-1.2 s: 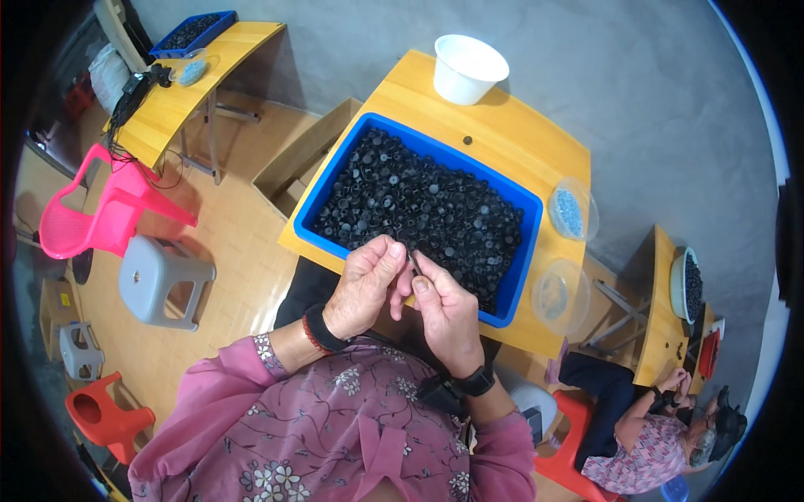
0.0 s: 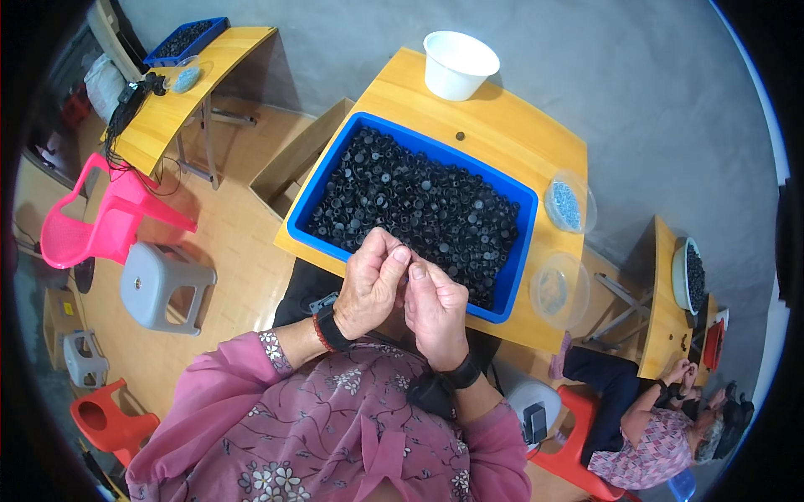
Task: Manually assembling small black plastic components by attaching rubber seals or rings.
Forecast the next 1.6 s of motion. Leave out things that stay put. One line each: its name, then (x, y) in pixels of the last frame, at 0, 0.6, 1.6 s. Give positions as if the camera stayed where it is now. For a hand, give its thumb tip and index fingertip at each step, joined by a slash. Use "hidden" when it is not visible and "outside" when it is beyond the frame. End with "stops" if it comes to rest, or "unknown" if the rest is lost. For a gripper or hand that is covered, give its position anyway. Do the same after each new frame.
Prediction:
left hand: (404, 249)/(400, 258) (388, 237)/(398, 254) (395, 246)/(409, 244)
right hand: (416, 269)/(402, 253) (464, 303)/(461, 286) (504, 325)/(513, 305)

